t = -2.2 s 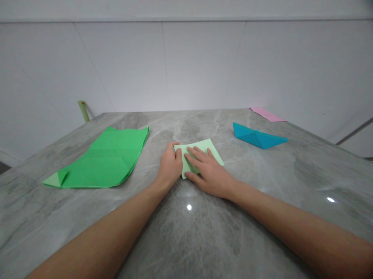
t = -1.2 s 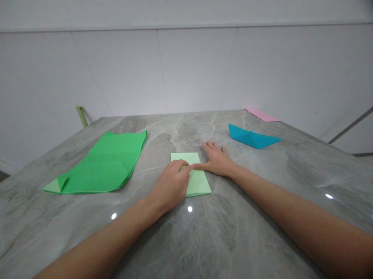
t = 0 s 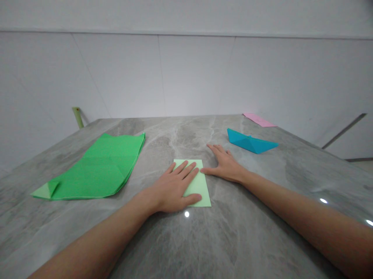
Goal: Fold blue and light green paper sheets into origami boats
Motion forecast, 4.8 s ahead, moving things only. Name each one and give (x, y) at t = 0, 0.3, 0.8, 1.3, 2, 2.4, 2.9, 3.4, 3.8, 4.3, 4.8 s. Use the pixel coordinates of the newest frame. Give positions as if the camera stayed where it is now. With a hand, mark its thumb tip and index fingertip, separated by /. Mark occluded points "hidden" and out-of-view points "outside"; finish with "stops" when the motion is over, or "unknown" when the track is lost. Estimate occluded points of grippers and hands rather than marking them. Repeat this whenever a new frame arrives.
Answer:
light green folded paper sheet: (192, 182) (192, 183) (191, 183) (189, 183) (192, 186) (208, 194) (204, 181) (199, 182) (194, 182) stops
left hand: (201, 198)/(200, 169) (203, 203)/(203, 172) (192, 184)/(202, 173) (191, 209)/(203, 181) (178, 158)/(178, 151) (192, 178)/(198, 153) (199, 192)/(202, 155) (193, 194)/(204, 180) (186, 176)/(187, 162) (196, 191)/(191, 165) (192, 183)/(194, 167)
right hand: (201, 170)/(207, 145) (202, 182)/(207, 148) (208, 208)/(201, 158) (204, 195)/(202, 153) (206, 200)/(195, 160) (211, 156)/(202, 146) (214, 160)/(212, 153) (204, 182)/(198, 164) (197, 201)/(191, 169) (201, 171)/(200, 159) (202, 202)/(196, 161)

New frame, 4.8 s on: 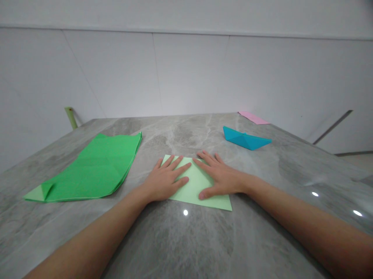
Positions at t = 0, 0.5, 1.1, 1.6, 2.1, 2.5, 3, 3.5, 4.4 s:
light green folded paper sheet: (194, 181) (195, 181) (195, 182) (195, 182) (202, 190) (205, 192) (199, 156) (195, 149) (190, 159)
left hand: (189, 180)/(190, 164) (183, 184)/(191, 181) (193, 201)/(206, 192) (193, 202)/(205, 183) (183, 195)/(202, 206) (182, 195)/(200, 201) (184, 162)/(176, 137) (182, 155)/(164, 138) (175, 154)/(173, 148)
right hand: (200, 198)/(193, 159) (207, 203)/(192, 163) (217, 210)/(195, 162) (225, 212)/(204, 161) (202, 171)/(204, 161) (207, 168)/(209, 162) (216, 145)/(219, 136) (217, 144)/(216, 140) (211, 152)/(208, 146)

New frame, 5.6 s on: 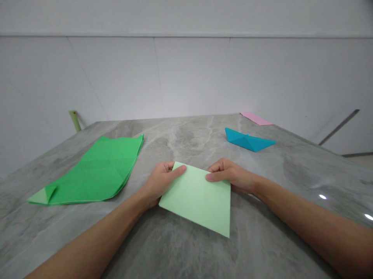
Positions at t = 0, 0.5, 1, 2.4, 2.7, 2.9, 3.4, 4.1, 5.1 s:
light green folded paper sheet: (198, 198) (207, 224) (197, 205) (200, 184) (201, 188) (204, 192) (204, 187) (204, 181) (202, 188)
left hand: (190, 168)/(186, 175) (196, 176)/(185, 188) (182, 161)/(173, 176) (186, 181)/(187, 178) (192, 204)/(201, 186) (193, 214)/(205, 192) (191, 182)/(182, 154) (189, 173)/(194, 169) (186, 165)/(185, 175)
right hand: (207, 181)/(208, 188) (200, 188)/(216, 193) (200, 180)/(210, 191) unknown

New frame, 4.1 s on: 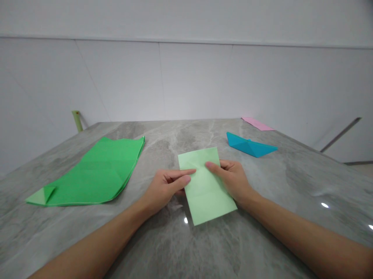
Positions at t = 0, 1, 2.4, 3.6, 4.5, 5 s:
light green folded paper sheet: (206, 186) (203, 193) (204, 190) (204, 193) stops
left hand: (191, 178)/(195, 174) (188, 170)/(186, 180) (190, 192)/(188, 170) (192, 210)/(185, 168) (191, 198)/(185, 168) (190, 199)/(186, 168)
right hand: (205, 164)/(205, 173) (200, 174)/(197, 176) (207, 186)/(187, 174) (202, 197)/(183, 185) (201, 189)/(185, 179) (194, 188)/(185, 176)

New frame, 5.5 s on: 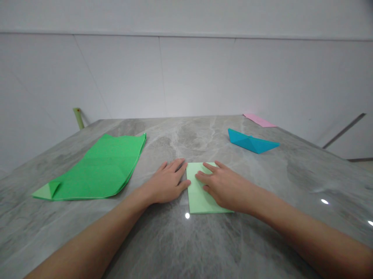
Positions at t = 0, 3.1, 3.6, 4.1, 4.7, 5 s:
light green folded paper sheet: (206, 188) (180, 165) (179, 166) (180, 166) (192, 179) (185, 170)
left hand: (191, 182)/(188, 164) (177, 154)/(176, 155) (177, 154)/(175, 155) (177, 154)/(176, 156) (192, 168)/(192, 169) (186, 160)/(186, 161)

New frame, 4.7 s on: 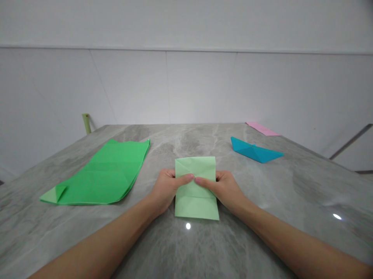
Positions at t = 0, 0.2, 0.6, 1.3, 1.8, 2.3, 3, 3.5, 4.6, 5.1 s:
light green folded paper sheet: (196, 188) (189, 179) (196, 168) (188, 181) (189, 184) (199, 164) (197, 181) (200, 173) (206, 170) (203, 166)
left hand: (196, 176)/(196, 177) (190, 168)/(189, 169) (193, 174)/(193, 178) (194, 176)/(190, 172) (176, 158)/(177, 159) (188, 168)/(190, 174) (185, 170)/(184, 168) (199, 183)/(199, 180) (200, 187)/(198, 189) (198, 184)/(195, 186)
right hand: (195, 180)/(195, 184) (197, 182)/(200, 188) (203, 173)/(207, 179) (198, 188)/(211, 197) (198, 189)/(208, 198) (205, 172)/(207, 175) (214, 178)/(204, 166) (209, 168)/(213, 150) (211, 164)/(211, 163) (228, 150)/(221, 155)

